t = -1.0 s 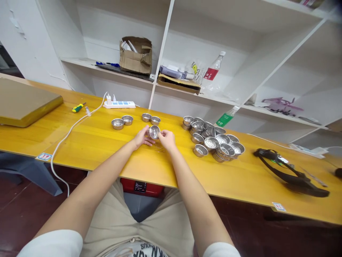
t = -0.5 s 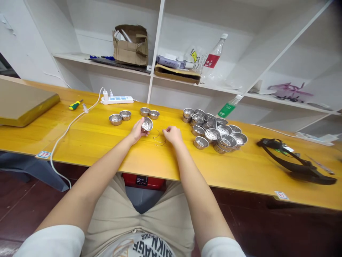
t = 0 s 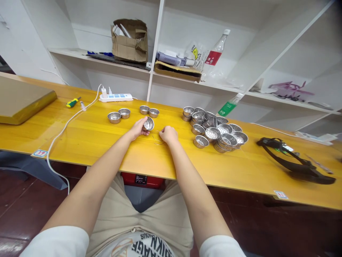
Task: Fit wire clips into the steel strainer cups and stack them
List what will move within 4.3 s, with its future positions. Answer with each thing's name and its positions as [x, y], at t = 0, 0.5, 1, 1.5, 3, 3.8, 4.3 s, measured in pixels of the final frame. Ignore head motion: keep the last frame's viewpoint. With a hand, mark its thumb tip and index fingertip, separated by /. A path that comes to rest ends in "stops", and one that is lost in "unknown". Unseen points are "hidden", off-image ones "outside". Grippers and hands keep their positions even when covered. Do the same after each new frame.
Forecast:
steel strainer cup: [149, 124] [149, 126] [148, 124] [148, 125] [148, 127] [166, 178] [184, 232]
thin wire clip: hidden hidden [163, 127] [170, 124] stops
left hand: [149, 116]/[149, 122] [150, 117]/[149, 123] [148, 117]/[149, 120] [149, 117]/[149, 121] [151, 123]/[149, 121] outside [184, 256]/[195, 237]
right hand: [161, 132]/[161, 133] [161, 133]/[160, 132] [162, 128]/[164, 130] [167, 123]/[168, 122] [164, 120]/[164, 127] stops

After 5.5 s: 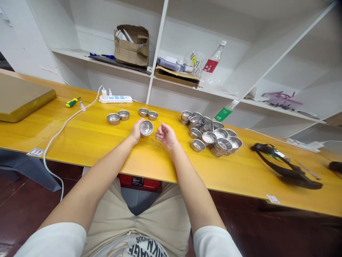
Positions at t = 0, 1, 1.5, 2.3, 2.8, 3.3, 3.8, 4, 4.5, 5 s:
steel strainer cup: [146, 128] [149, 131] [148, 132] [146, 132] [146, 132] [146, 129] [145, 129] [146, 130] [154, 126] [145, 124]
thin wire clip: [160, 124] [153, 130] [152, 130] hidden hidden hidden hidden hidden hidden hidden
left hand: [143, 117]/[148, 123] [149, 122]/[150, 126] [148, 122]/[149, 127] [148, 121]/[147, 132] [148, 119]/[147, 133] unknown
right hand: [161, 119]/[162, 132] [152, 125]/[154, 135] [151, 124]/[153, 137] [146, 123]/[149, 134] [146, 125]/[149, 134] [145, 122]/[146, 130] [149, 125]/[152, 125] [149, 127]/[152, 127] [158, 125]/[160, 126] [159, 126]/[159, 126]

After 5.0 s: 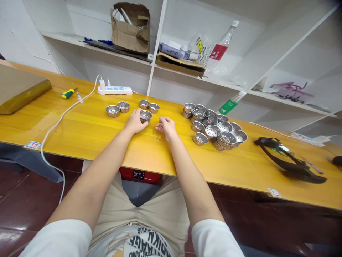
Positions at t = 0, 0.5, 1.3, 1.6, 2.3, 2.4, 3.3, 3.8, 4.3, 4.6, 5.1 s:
steel strainer cup: [123, 107] [123, 107] [123, 106] [124, 109] [131, 114] [133, 114] [149, 123] stops
left hand: [147, 122]/[144, 112] [141, 120]/[138, 107] [130, 117]/[128, 108] [131, 117]/[131, 110] [139, 114]/[131, 104] [140, 119]/[131, 105] [152, 131]/[150, 114] [152, 130]/[151, 117] stops
right hand: [160, 118]/[159, 119] [163, 119]/[163, 119] [157, 136]/[157, 137] [155, 135]/[157, 136] [160, 125]/[160, 124] [161, 123]/[158, 122] [161, 116]/[163, 119] [163, 112]/[163, 118] unknown

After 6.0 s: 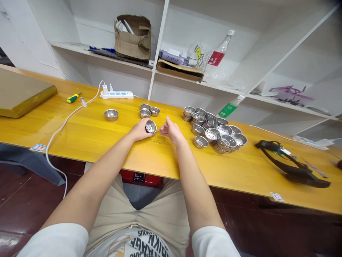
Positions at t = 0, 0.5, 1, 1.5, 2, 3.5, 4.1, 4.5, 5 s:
steel strainer cup: [151, 127] [151, 125] [153, 126] [153, 126] [153, 131] [155, 132] [154, 127] [153, 127] [161, 124]
left hand: [153, 134]/[152, 121] [151, 131]/[153, 118] [152, 131]/[156, 119] [154, 133]/[156, 120] [155, 141]/[159, 129] [155, 142]/[159, 131] [157, 136]/[158, 124] [157, 136]/[158, 123] [146, 123]/[145, 116]
right hand: [164, 113]/[167, 126] [164, 114]/[166, 124] [161, 114]/[165, 126] [158, 116]/[164, 128] [155, 124]/[161, 129] [154, 126]/[162, 130] [156, 122]/[158, 125] [155, 124]/[160, 125] [162, 122]/[168, 123]

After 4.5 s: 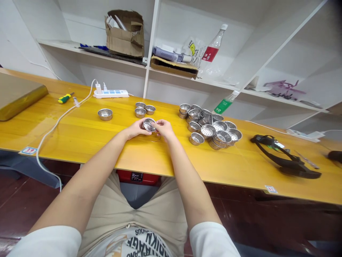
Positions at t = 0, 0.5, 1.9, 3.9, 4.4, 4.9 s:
steel strainer cup: [148, 126] [156, 123] [150, 115] stops
steel strainer cup: [105, 114] [105, 114] [133, 119] [146, 128] stops
thin wire clip: hidden [155, 139] [155, 141] [163, 120] stops
left hand: [152, 135]/[153, 121] [141, 122]/[140, 115] [135, 124]/[132, 118] unknown
right hand: [150, 123]/[155, 124] [158, 121]/[164, 122] [157, 144]/[156, 144] [162, 121]/[161, 120] stops

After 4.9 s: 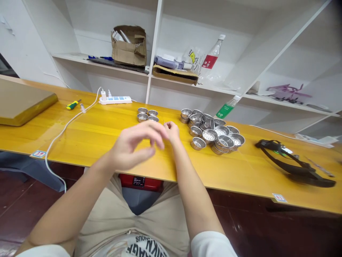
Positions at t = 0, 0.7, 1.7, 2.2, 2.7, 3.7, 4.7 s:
thin wire clip: [166, 125] [164, 126] [158, 126] [157, 127] hidden hidden hidden
left hand: [157, 140]/[159, 136] [151, 137]/[150, 127] [147, 136]/[150, 122] [148, 137]/[152, 125] [147, 137]/[153, 127] [153, 140]/[150, 126] [153, 143]/[154, 129]
right hand: [164, 124]/[163, 126] [163, 124]/[162, 126] [156, 120]/[160, 130] [157, 119]/[160, 130] [152, 122]/[157, 134] [147, 124]/[151, 135] [150, 128]/[153, 134]

